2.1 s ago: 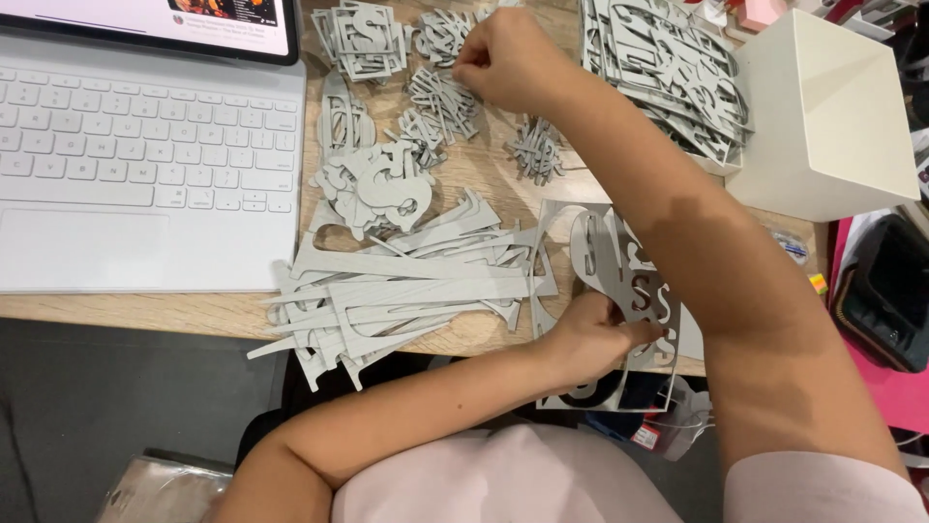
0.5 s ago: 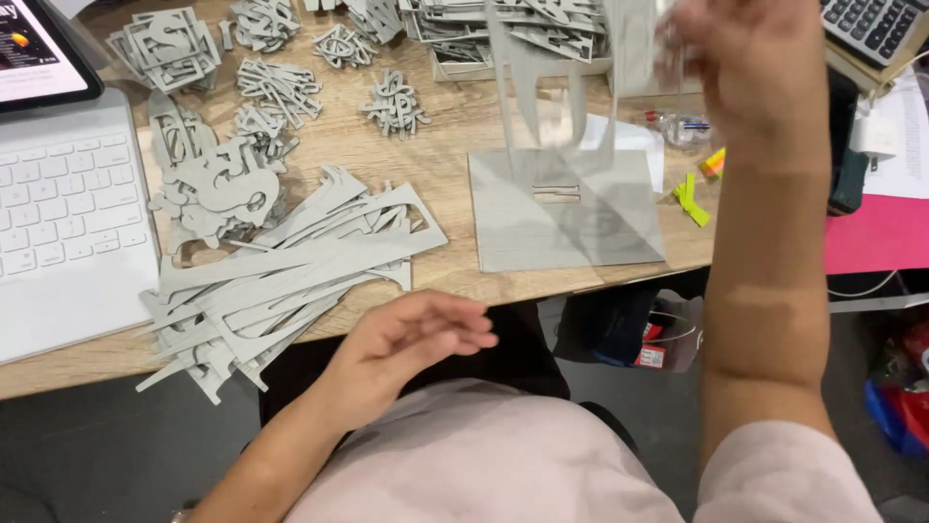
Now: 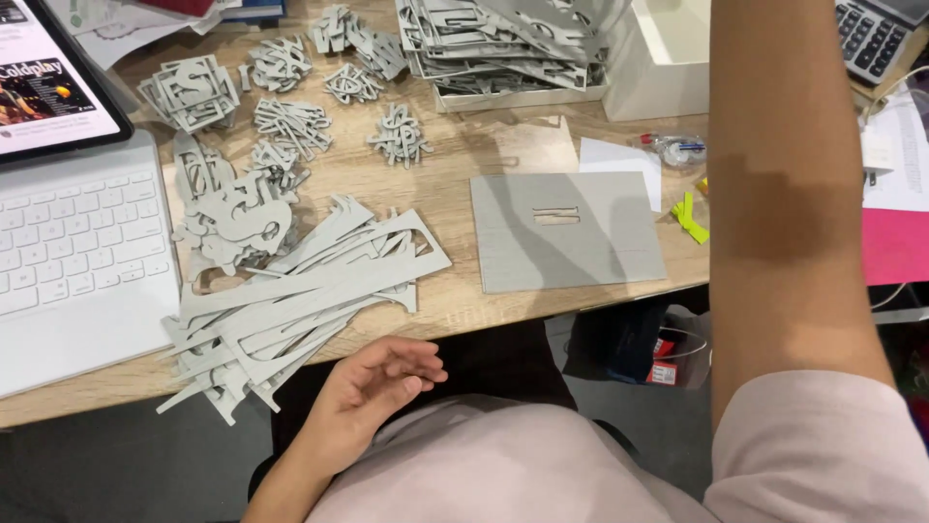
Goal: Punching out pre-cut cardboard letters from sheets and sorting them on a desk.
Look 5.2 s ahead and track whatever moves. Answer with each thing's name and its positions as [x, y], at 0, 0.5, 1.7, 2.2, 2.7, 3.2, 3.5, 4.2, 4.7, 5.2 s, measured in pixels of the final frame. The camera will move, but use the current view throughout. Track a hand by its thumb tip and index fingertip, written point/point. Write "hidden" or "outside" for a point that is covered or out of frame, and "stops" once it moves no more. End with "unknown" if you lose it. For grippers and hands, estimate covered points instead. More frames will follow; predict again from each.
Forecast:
grey pre-cut cardboard sheet with a small slot: [566, 230] [566, 230] [535, 209] [520, 220] [539, 256] [527, 271] [519, 295] [515, 271] [519, 294] [531, 295]
left hand: [420, 382]/[437, 353] [448, 381]/[464, 352] [489, 260]/[483, 221] [485, 265]/[471, 228] [468, 231]/[462, 190] [469, 227]/[477, 213] [473, 231]/[484, 223] [429, 217]/[439, 222] [457, 223]/[474, 235] [510, 252]/[502, 252]

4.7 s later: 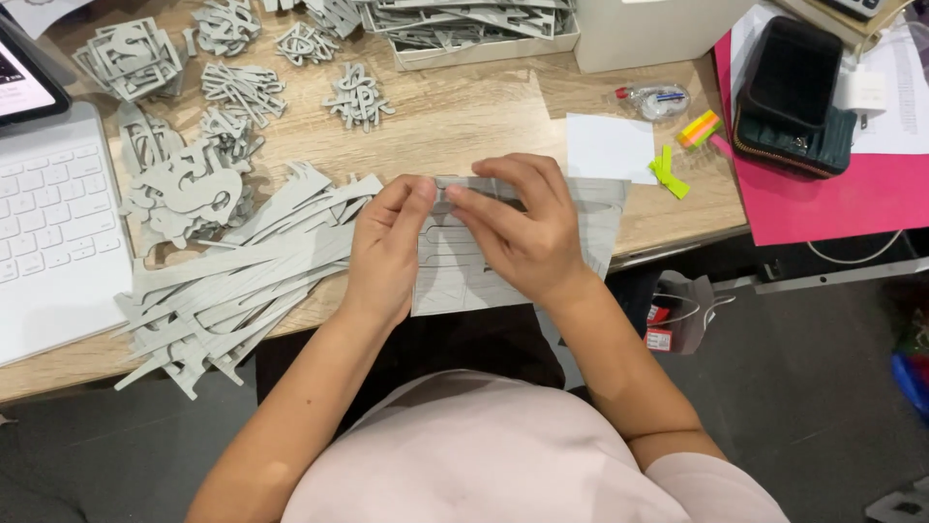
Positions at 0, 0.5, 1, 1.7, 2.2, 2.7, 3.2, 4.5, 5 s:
grey pre-cut cardboard sheet with a small slot: [486, 254] [500, 256] [499, 233] [494, 235] [488, 231] [519, 226] [555, 241] [512, 275] [507, 268]
left hand: [420, 184]/[439, 196] [474, 211]/[467, 212] [458, 180]/[453, 179] [442, 172]/[440, 169] [424, 159]/[426, 155] [476, 221]/[465, 197] [519, 341]/[506, 230] [511, 207]/[506, 204] [528, 227]/[510, 196]
right hand: [458, 200]/[449, 187] [482, 184]/[478, 189] [562, 179]/[554, 187] [603, 146]/[594, 148] [587, 211]/[593, 192] [611, 149]/[614, 139] [568, 156]/[569, 140] [511, 175]/[506, 131] [513, 167]/[507, 129]

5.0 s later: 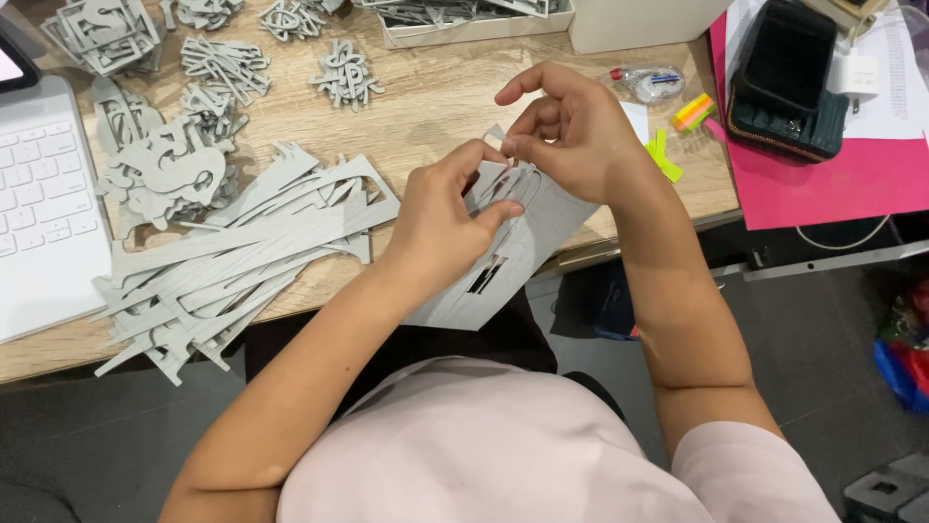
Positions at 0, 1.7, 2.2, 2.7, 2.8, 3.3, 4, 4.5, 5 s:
grey pre-cut cardboard sheet with a small slot: [501, 247] [558, 142] [559, 142] [529, 186] stops
bunch of long grey cardboard letters: hidden [436, 154] [420, 105] [402, 51] [386, 15] outside outside outside outside
left hand: [523, 206]/[505, 174] [412, 29]/[356, 72] unknown
right hand: [507, 144]/[501, 105] [476, 275]/[485, 207] [485, 268]/[480, 228] [462, 128]/[466, 132] [452, 91]/[457, 99] outside/[385, 2] [397, 9]/[408, 9] [407, 26]/[414, 8] [432, 3]/outside

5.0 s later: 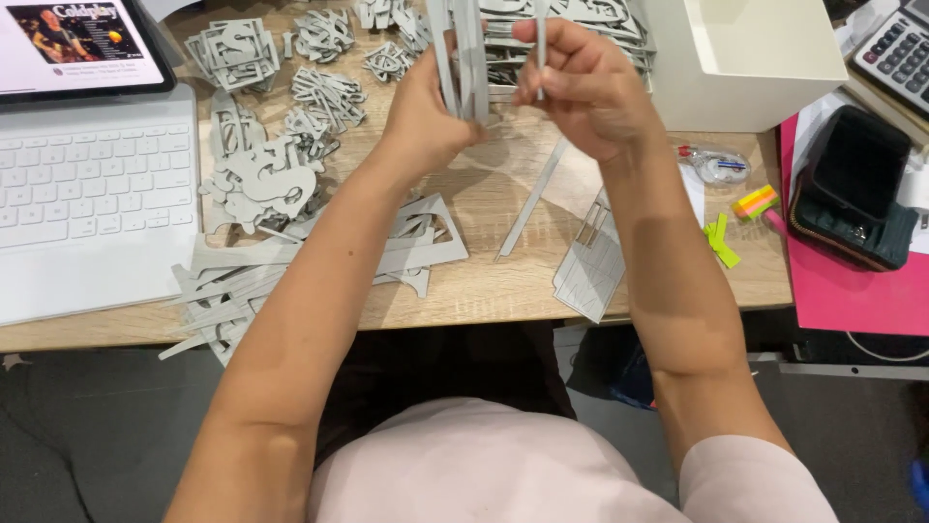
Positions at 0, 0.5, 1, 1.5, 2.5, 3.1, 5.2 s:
bunch of long grey cardboard letters: [462, 51] [531, 70] [505, 95] [490, 115] [444, 105] [415, 93] [323, 235]
thin grey cardboard edge strip: [541, 44] hidden hidden hidden [476, 207] [396, 224] hidden
left hand: [490, 139]/[475, 31] [512, 189]/[525, 112] [502, 60]/[504, 56] [490, 61]/[489, 60] [410, 22]/[419, 35] [373, 3]/[384, 3] [355, 222]/[349, 220]
right hand: [536, 80]/[516, 35] outside/[573, 16] [529, 52]/[546, 44] [498, 68]/[508, 52] [463, 157]/[477, 151] [458, 155]/[478, 139] unknown

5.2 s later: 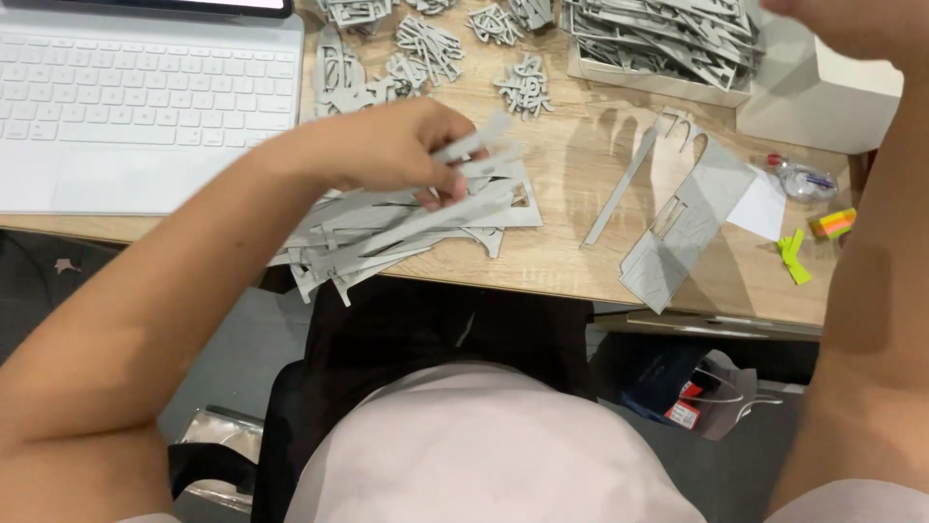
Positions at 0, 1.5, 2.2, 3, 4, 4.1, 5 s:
grey pre-cut cardboard sheet with a small slot: [682, 218] [691, 220] [669, 176] [669, 161] [713, 160] [711, 166] [671, 184]
large grey cardboard letter M: hidden hidden hidden [595, 149] [649, 103] [657, 99] [618, 76]
left hand: [461, 189]/[456, 185] [652, 147]/[644, 147] [622, 128]/[628, 129] [593, 98]/[601, 114] [642, 116]/[644, 112] [633, 112]/[635, 109] [628, 174]/[632, 151]

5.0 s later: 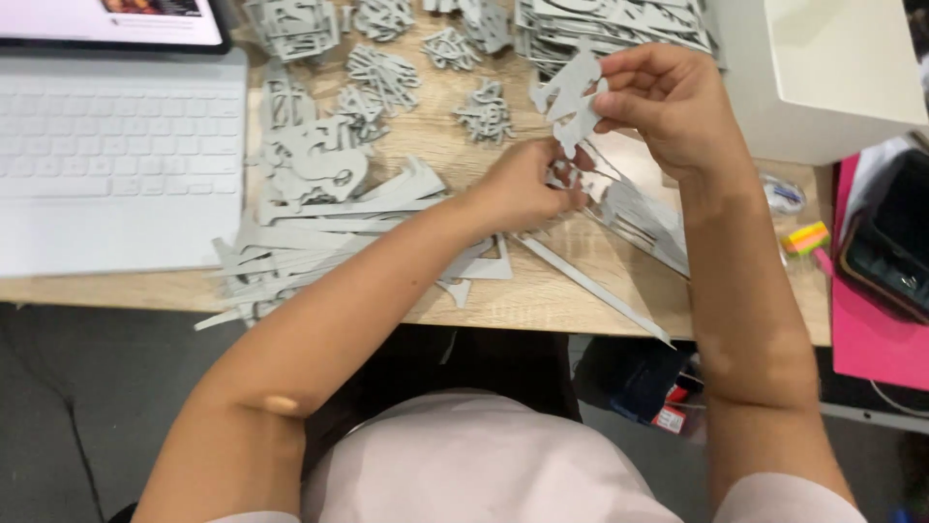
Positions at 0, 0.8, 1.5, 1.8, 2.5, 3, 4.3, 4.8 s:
grey pre-cut cardboard sheet with a small slot: [624, 211] [639, 193] [590, 173] [573, 181] [569, 194] [577, 195] [586, 232] [584, 253]
large grey cardboard letter M: [570, 99] [296, 156] stops
small grey cardboard letter: hidden hidden hidden hidden hidden [588, 132] [577, 34] hidden
left hand: [585, 198]/[588, 174] [550, 155]/[588, 126] [599, 138]/[595, 136] [591, 138]/[586, 144] [566, 128]/[568, 148] [582, 158]/[593, 128] [590, 232]/[620, 161] [582, 262]/[608, 170]

